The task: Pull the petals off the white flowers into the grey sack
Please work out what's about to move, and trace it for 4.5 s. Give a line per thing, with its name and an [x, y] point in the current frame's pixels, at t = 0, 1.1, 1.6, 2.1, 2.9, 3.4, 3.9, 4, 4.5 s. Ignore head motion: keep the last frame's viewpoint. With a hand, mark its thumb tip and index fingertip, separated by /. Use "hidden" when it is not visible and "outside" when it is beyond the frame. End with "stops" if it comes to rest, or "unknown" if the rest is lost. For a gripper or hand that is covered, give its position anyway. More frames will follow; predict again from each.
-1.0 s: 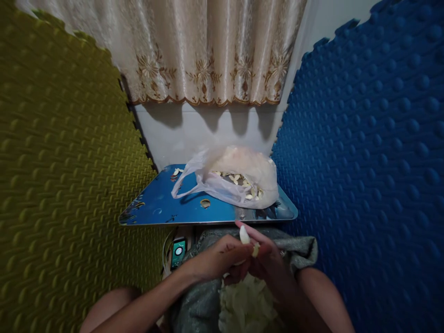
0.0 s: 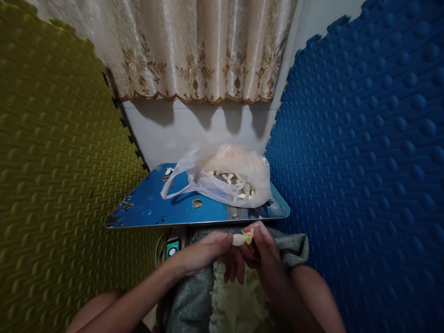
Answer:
white flower with layered petals: [243, 239] [243, 232] [242, 235] [242, 236] [246, 237] [257, 240] [249, 240] [254, 246] [248, 247]
left hand: [236, 234]/[249, 268] [246, 230]/[244, 258] [245, 243]/[236, 251] [241, 235]/[245, 249] [251, 243]/[250, 240] [252, 251]/[256, 248] [252, 243]/[248, 242] [252, 245]/[248, 254] [247, 239]/[241, 247]
right hand: [257, 225]/[246, 239] [245, 230]/[233, 237] unknown

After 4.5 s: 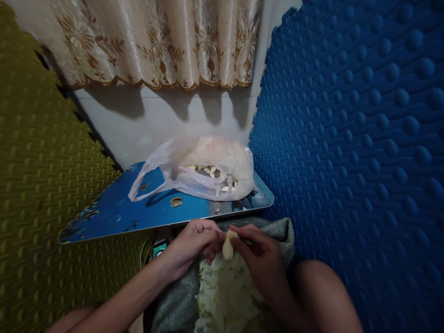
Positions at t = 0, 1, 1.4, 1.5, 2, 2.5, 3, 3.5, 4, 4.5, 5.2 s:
white flower with layered petals: [228, 243] [244, 266] [235, 253] [232, 252] [231, 262] [233, 243] [240, 242] [231, 242] [222, 207] [201, 209] [191, 210]
left hand: [227, 235]/[221, 244] [239, 267]/[239, 274] [230, 252]/[234, 267] [226, 252]/[231, 267] [236, 263]/[231, 277] [235, 243]/[233, 249] [240, 239]/[243, 231] [230, 233]/[234, 238] [205, 198]/[221, 180] [206, 221]/[202, 186] [182, 198]/[181, 199]
right hand: [230, 238]/[228, 229] [248, 284]/[237, 249] [244, 272]/[236, 237] [242, 272]/[235, 238] [230, 259]/[223, 251] [234, 235]/[230, 238] [237, 234]/[232, 239] [225, 245]/[219, 245] [201, 221]/[210, 200] [200, 206]/[188, 196] [190, 198]/[198, 203]

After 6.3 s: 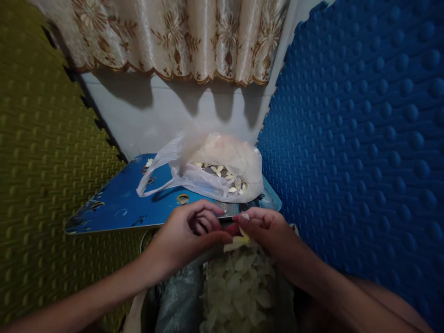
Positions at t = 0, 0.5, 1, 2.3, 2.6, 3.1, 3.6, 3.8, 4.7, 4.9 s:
white flower with layered petals: [239, 240] [244, 240] [246, 224] [267, 207] [263, 221] [264, 222] [235, 221] [250, 209] [246, 214] [254, 213]
left hand: [234, 241]/[227, 219] [243, 242]/[243, 228] [243, 226]/[240, 216] unknown
right hand: [237, 216]/[234, 225] [233, 225]/[249, 224] [245, 204]/[238, 206] [274, 190]/[267, 198] [266, 196]/[260, 195] [266, 205]/[275, 200] [241, 212]/[247, 204] [246, 202]/[253, 192] [249, 210]/[240, 199] [257, 197]/[251, 193]

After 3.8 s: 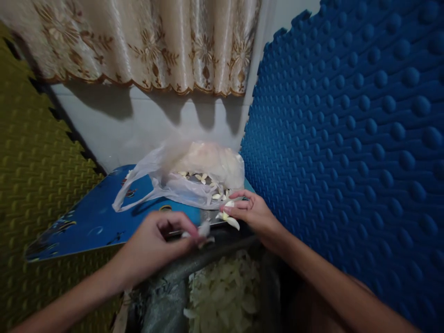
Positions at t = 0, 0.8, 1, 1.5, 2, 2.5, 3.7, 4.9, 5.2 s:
white flower with layered petals: [228, 215] [221, 220] [229, 218] [214, 229] [208, 233] [225, 237] [221, 245] [237, 220] [222, 217]
left hand: [204, 235]/[200, 242] [224, 222]/[221, 213] [219, 214]/[215, 216] [219, 232]/[210, 211] [216, 238]/[204, 213] [218, 271]/[220, 251] [222, 236]/[219, 246] [218, 209]/[218, 213] [214, 208]/[218, 208]
right hand: [222, 208]/[231, 198] [222, 216]/[217, 206] [232, 203]/[229, 199] [214, 232]/[210, 223] [214, 232]/[216, 236] [225, 226]/[232, 236] [221, 236]/[211, 234] [240, 200]/[241, 207] [250, 213]/[250, 218]

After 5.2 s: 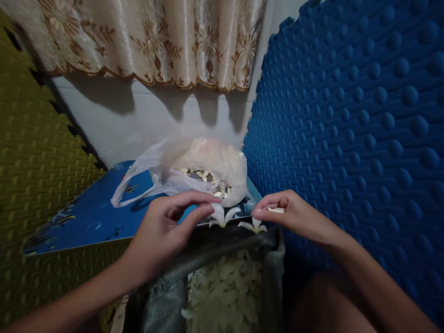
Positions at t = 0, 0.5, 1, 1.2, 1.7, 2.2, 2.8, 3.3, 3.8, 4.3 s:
white flower with layered petals: [223, 216] [225, 231] [227, 244] [224, 246] [213, 240] [219, 219] [222, 211] [231, 223] [223, 216] [225, 221]
left hand: [214, 207]/[219, 208] [222, 259]/[229, 258] [226, 250]/[231, 247] [222, 248]/[223, 257] [212, 238]/[216, 251] [225, 237]/[219, 239] [222, 218]/[222, 222] [235, 231]/[233, 239] [223, 216]/[220, 225] [223, 232]/[222, 227]
right hand: [253, 213]/[253, 219] [252, 220]/[236, 219] [220, 229]/[228, 217] [216, 239]/[235, 222] [202, 236]/[225, 218] [224, 246]/[213, 239] [256, 258]/[241, 234] [235, 237]/[222, 228] [259, 233]/[250, 231] [231, 242]/[231, 220]

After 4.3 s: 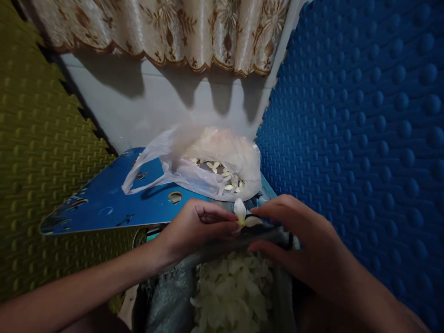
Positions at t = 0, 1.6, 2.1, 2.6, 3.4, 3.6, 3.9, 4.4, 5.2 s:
white flower with stem: hidden hidden hidden hidden [230, 186] [257, 210] [255, 238] [261, 224] [237, 227]
grey woven sack: [219, 285] [223, 297] [224, 296] [228, 285] stops
left hand: [241, 229]/[239, 223] [214, 244]/[233, 232] [233, 238]/[233, 232] [226, 239]/[231, 218] [225, 181]/[222, 183] [253, 224]/[249, 224] [251, 233]/[247, 236] [254, 226]/[251, 228] [236, 205]/[241, 212]
right hand: [252, 241]/[252, 217] [271, 234]/[284, 238] [282, 229]/[271, 214] [305, 194]/[293, 201] [283, 209]/[272, 203] [267, 221]/[258, 202] [264, 231]/[258, 239] [262, 211]/[261, 217] [251, 224]/[249, 240]

